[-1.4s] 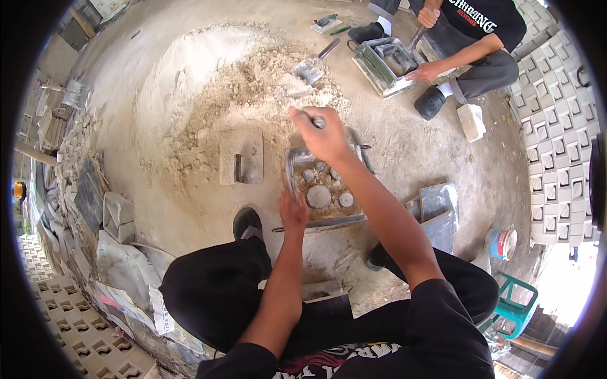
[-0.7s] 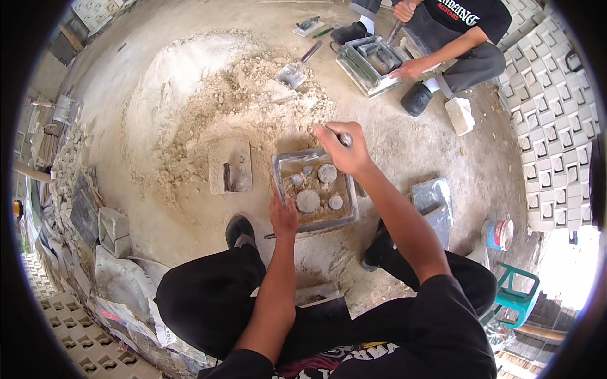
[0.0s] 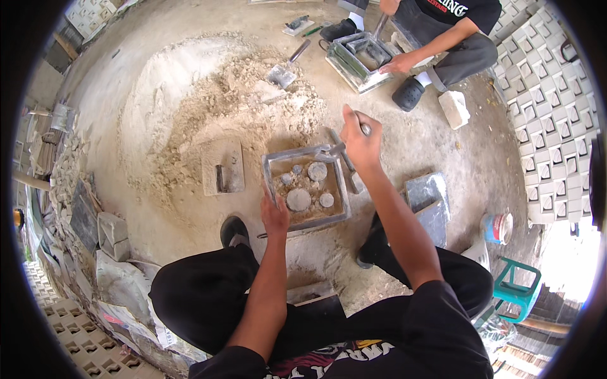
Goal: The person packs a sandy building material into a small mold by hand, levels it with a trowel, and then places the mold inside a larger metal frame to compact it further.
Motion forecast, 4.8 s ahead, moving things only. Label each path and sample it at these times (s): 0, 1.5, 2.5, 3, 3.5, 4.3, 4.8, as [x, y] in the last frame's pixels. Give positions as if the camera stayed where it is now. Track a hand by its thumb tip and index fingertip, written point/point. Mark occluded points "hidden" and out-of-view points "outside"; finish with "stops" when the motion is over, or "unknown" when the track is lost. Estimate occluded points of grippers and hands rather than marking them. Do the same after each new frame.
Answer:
metal hammer-like tamping tool: [347, 142] [352, 160] [331, 143] [316, 158] [315, 176] [333, 179] [323, 194]
left hand: [278, 196]/[264, 182] [282, 192]/[264, 178] [287, 188]/[262, 178] stops
right hand: [344, 114]/[350, 137] [358, 129]/[354, 150] [320, 118]/[323, 135] [318, 128]/[326, 149] [309, 156]/[318, 169] [317, 157]/[334, 178] [306, 188]/[326, 196]

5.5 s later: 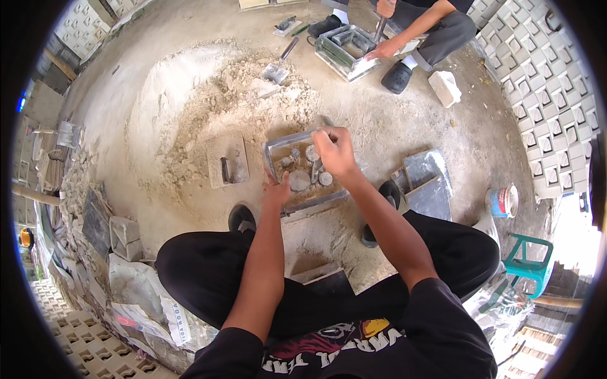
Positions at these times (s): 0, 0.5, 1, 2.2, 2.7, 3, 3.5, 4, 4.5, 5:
left hand: [288, 173]/[263, 166] [289, 174]/[262, 166] [288, 173]/[263, 166] [287, 181]/[263, 167] [284, 186]/[265, 167] [292, 179]/[268, 163] [283, 185]/[261, 167] [284, 191]/[265, 174] stops
right hand: [317, 137]/[324, 151] [315, 132]/[323, 148] [308, 141]/[320, 157] [316, 145]/[326, 166] [305, 137]/[318, 160] [315, 139]/[325, 162] [308, 141]/[314, 162] [309, 142]/[319, 166] [312, 140]/[313, 161] [302, 148]/[307, 167]

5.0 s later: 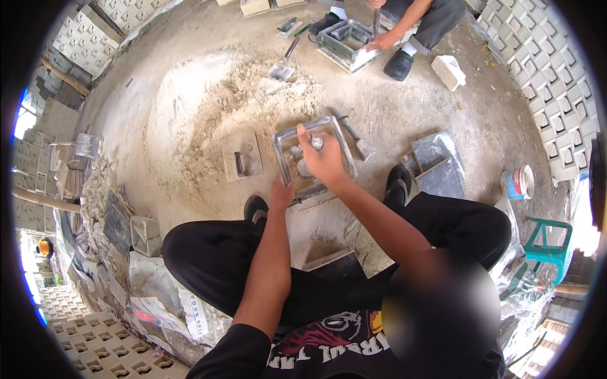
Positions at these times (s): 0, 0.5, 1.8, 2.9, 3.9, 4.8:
metal hammer-like tamping tool: [317, 145] [333, 148] [338, 137] [323, 150] [336, 135] [308, 150]
left hand: [293, 183]/[278, 168] [292, 187]/[283, 178] [293, 179]/[274, 172] [291, 180]/[276, 170] [281, 182]/[280, 182] [281, 178]/[276, 181]
right hand: [301, 130]/[308, 148] [316, 132]/[322, 152] [327, 121]/[328, 138] [303, 136]/[305, 147] [321, 118]/[323, 137] [299, 136]/[303, 154]

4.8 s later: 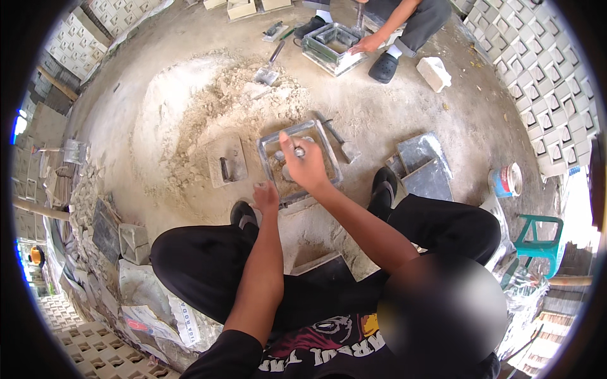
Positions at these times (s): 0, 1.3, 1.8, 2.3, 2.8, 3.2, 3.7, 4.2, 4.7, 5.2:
metal hammer-like tamping tool: [299, 153] [303, 153] [296, 157] [289, 156] [301, 148] [323, 147] [343, 144] [345, 142] [307, 153] [292, 145]
left hand: [273, 180]/[267, 183] [276, 180]/[264, 180] [272, 181]/[266, 182] [277, 182]/[280, 185] stops
right hand: [290, 138]/[294, 156] [287, 145]/[293, 161] [281, 146]/[288, 162] [271, 141]/[279, 156] [282, 131]/[287, 148] [312, 122]/[313, 138] [333, 117]/[333, 132] [332, 120]/[331, 134] [287, 139]/[294, 153] [280, 127]/[289, 146]

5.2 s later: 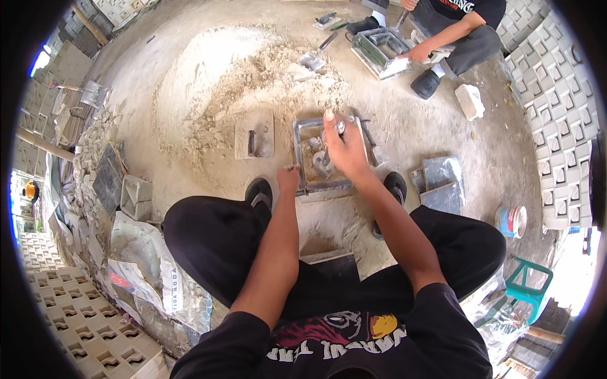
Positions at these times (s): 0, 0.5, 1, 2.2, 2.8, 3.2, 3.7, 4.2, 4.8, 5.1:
metal hammer-like tamping tool: [336, 135] [327, 135] [334, 125] [338, 128] [336, 119] [328, 111] [323, 101] [329, 114] [344, 144] [341, 149]
right hand: [330, 115]/[331, 135] [318, 116]/[320, 135] [321, 111]/[322, 130] [326, 116]/[324, 133] [324, 104]/[320, 121] [316, 100]/[315, 116] [310, 93]/[311, 113] [315, 106]/[316, 122] [325, 126]/[328, 144] [318, 134]/[323, 153]

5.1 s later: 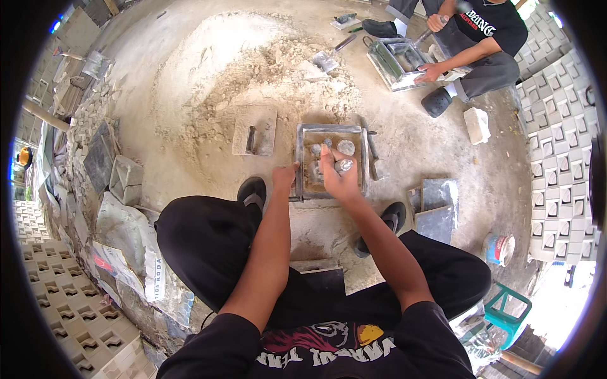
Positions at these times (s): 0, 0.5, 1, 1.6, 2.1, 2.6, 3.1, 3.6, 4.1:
metal hammer-like tamping tool: [343, 166] [334, 178] [341, 163] [334, 144] [339, 147] [330, 134] [328, 104] [323, 124] [316, 126]
left hand: [293, 161]/[292, 173] [296, 162]/[292, 174] [296, 164]/[293, 169] [295, 164]/[291, 170] [295, 166]/[293, 171] [295, 165]/[294, 172] [296, 165]/[293, 174] [294, 165]/[291, 172] [288, 160]/[284, 161]
right hand: [321, 147]/[323, 166] [313, 159]/[318, 176] [326, 142]/[322, 164] [323, 127]/[319, 149] [328, 126]/[324, 148] [325, 115]/[320, 135] [318, 93]/[316, 115] [315, 113]/[310, 130] [300, 119]/[306, 135]

